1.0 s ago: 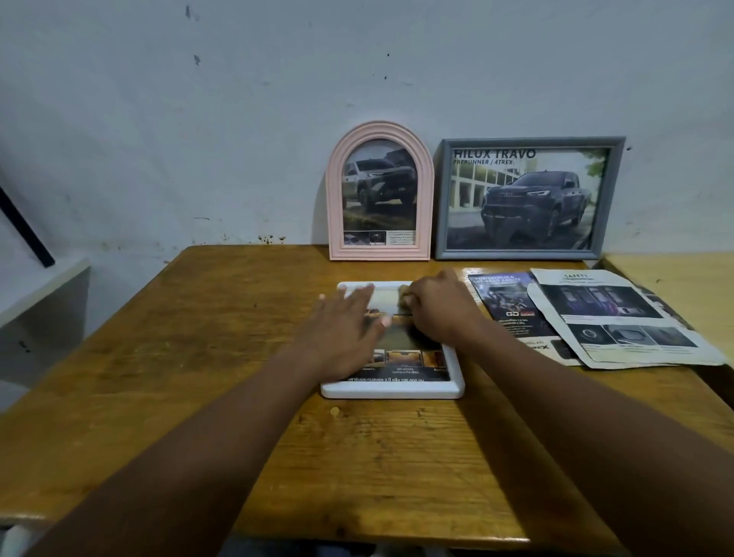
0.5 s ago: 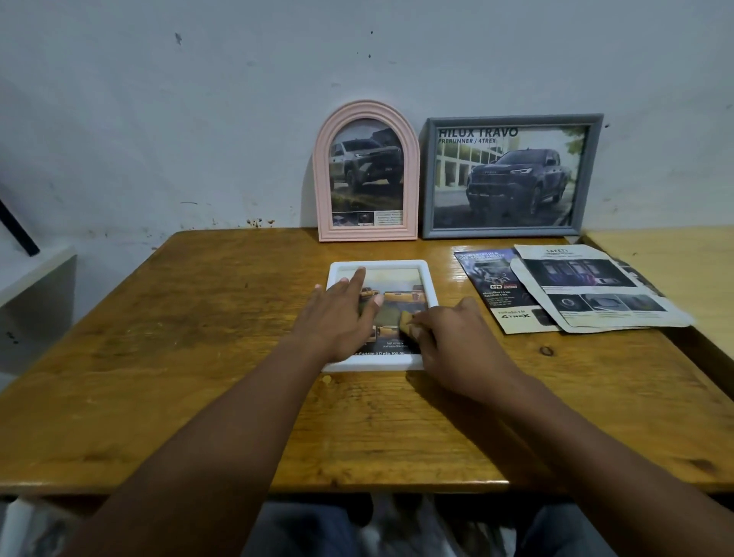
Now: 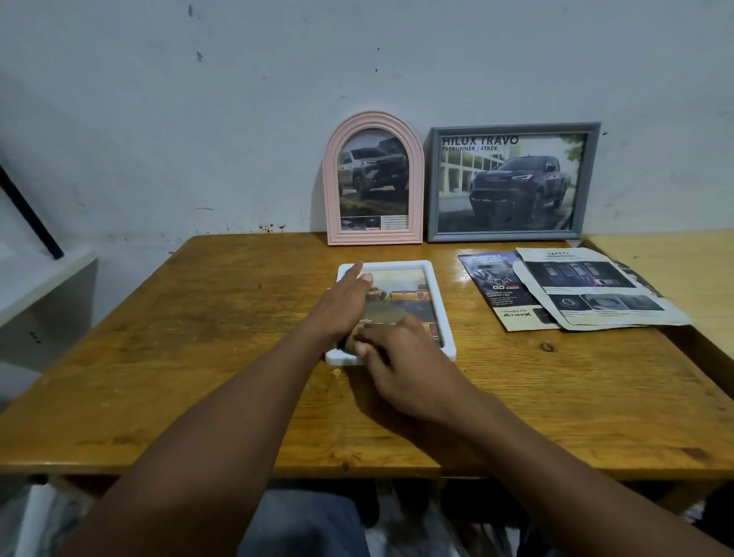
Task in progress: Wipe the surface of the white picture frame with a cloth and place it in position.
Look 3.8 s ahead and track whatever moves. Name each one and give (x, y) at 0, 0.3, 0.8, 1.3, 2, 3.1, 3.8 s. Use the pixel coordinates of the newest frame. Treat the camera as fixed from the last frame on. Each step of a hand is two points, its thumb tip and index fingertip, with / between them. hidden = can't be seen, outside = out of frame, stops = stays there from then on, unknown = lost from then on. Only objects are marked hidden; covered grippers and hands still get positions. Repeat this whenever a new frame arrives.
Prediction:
brown cloth: (357, 336) (407, 351) (370, 354) (353, 298) (338, 283) (446, 256) (482, 336)
left hand: (369, 269)/(367, 263) (396, 314)/(389, 286) (352, 356)/(358, 335) (347, 304)/(335, 295) (321, 266)/(308, 246) (356, 283)/(351, 279) (352, 291)/(342, 272)
right hand: (360, 342)/(352, 348) (434, 286)/(424, 285) (410, 315)/(417, 287) (409, 318)/(412, 295) (344, 280)/(331, 259) (442, 255)/(433, 254) (412, 292)/(422, 278)

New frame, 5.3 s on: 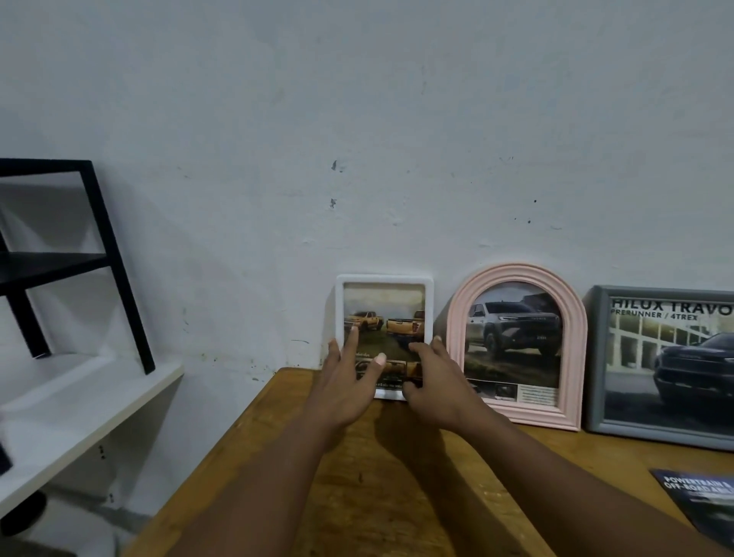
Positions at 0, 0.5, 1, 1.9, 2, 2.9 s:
left hand: (384, 353)/(355, 324) (494, 440)/(465, 382) outside/(655, 493) outside/(665, 546) outside/(664, 546) outside
right hand: (401, 385)/(408, 338) (523, 433)/(514, 393) outside outside outside outside

